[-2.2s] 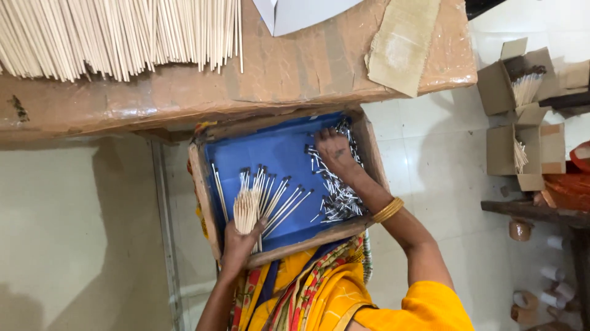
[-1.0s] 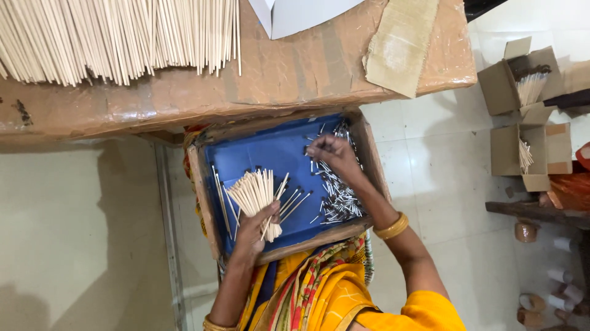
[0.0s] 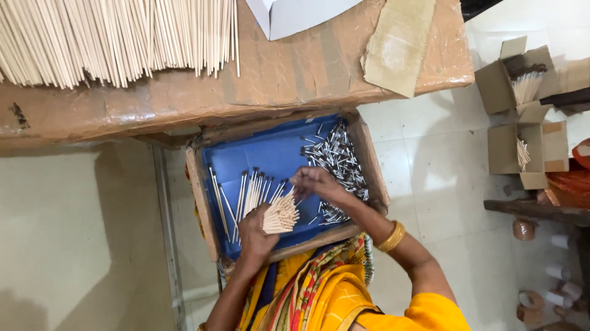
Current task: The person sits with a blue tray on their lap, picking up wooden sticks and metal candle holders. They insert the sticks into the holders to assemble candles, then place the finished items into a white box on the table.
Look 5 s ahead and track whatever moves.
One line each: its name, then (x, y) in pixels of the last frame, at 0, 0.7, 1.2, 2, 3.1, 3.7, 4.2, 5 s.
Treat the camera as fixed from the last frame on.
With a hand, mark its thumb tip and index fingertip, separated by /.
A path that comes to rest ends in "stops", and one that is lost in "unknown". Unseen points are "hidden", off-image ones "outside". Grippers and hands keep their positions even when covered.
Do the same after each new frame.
bundle of wooden sticks: (279, 216) (257, 200) (278, 211) (253, 201) (251, 211) (265, 200) (258, 209) (262, 200)
left hand: (280, 221)/(276, 204) (277, 204)/(276, 198) (276, 216)/(274, 198) (272, 206)/(271, 198) (268, 219)/(263, 213) (284, 203)/(284, 198) (273, 215)/(268, 210) (284, 205)/(281, 199)
right hand: (295, 174)/(296, 179) (299, 164)/(299, 164) (295, 175)/(296, 178) (300, 161)/(300, 157) (324, 141)/(322, 132) (303, 167)/(304, 170) (321, 140)/(317, 132) (299, 172)/(302, 173)

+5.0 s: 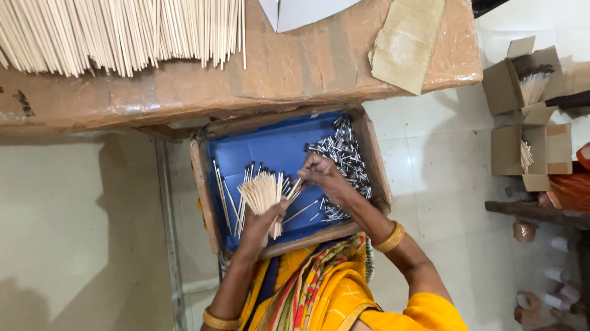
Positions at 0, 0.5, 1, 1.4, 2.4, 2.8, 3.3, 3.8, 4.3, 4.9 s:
bundle of wooden sticks: (265, 200) (255, 209) (250, 206) (262, 199) (247, 210) (260, 201) (275, 210) (245, 213) (247, 206) (277, 209)
left hand: (286, 204)/(283, 198) (270, 216)/(264, 209) (268, 212)/(265, 210) (281, 202)/(281, 200) (265, 216)/(262, 210) (277, 203)/(276, 200) (283, 209)/(279, 199) (259, 220)/(255, 214) (267, 209)/(265, 202) (285, 213)/(281, 205)
right hand: (301, 171)/(305, 173) (331, 153)/(323, 145) (323, 132)/(325, 129) (306, 166)/(306, 168) (316, 139)/(319, 136) (301, 166)/(301, 168) (296, 175)/(298, 178) (317, 144)/(315, 139) (298, 156)/(299, 158) (296, 178)/(299, 181)

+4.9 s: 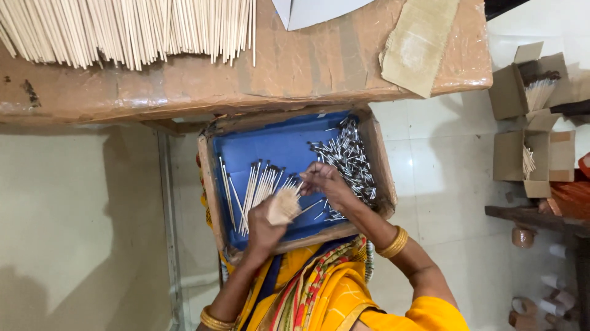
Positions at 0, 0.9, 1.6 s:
bundle of wooden sticks: (283, 207) (258, 202) (271, 197)
left hand: (291, 212)/(287, 203) (272, 212)/(270, 209) (289, 201)/(288, 200)
right hand: (303, 177)/(305, 180) (327, 172)/(317, 162) (314, 168)/(314, 170)

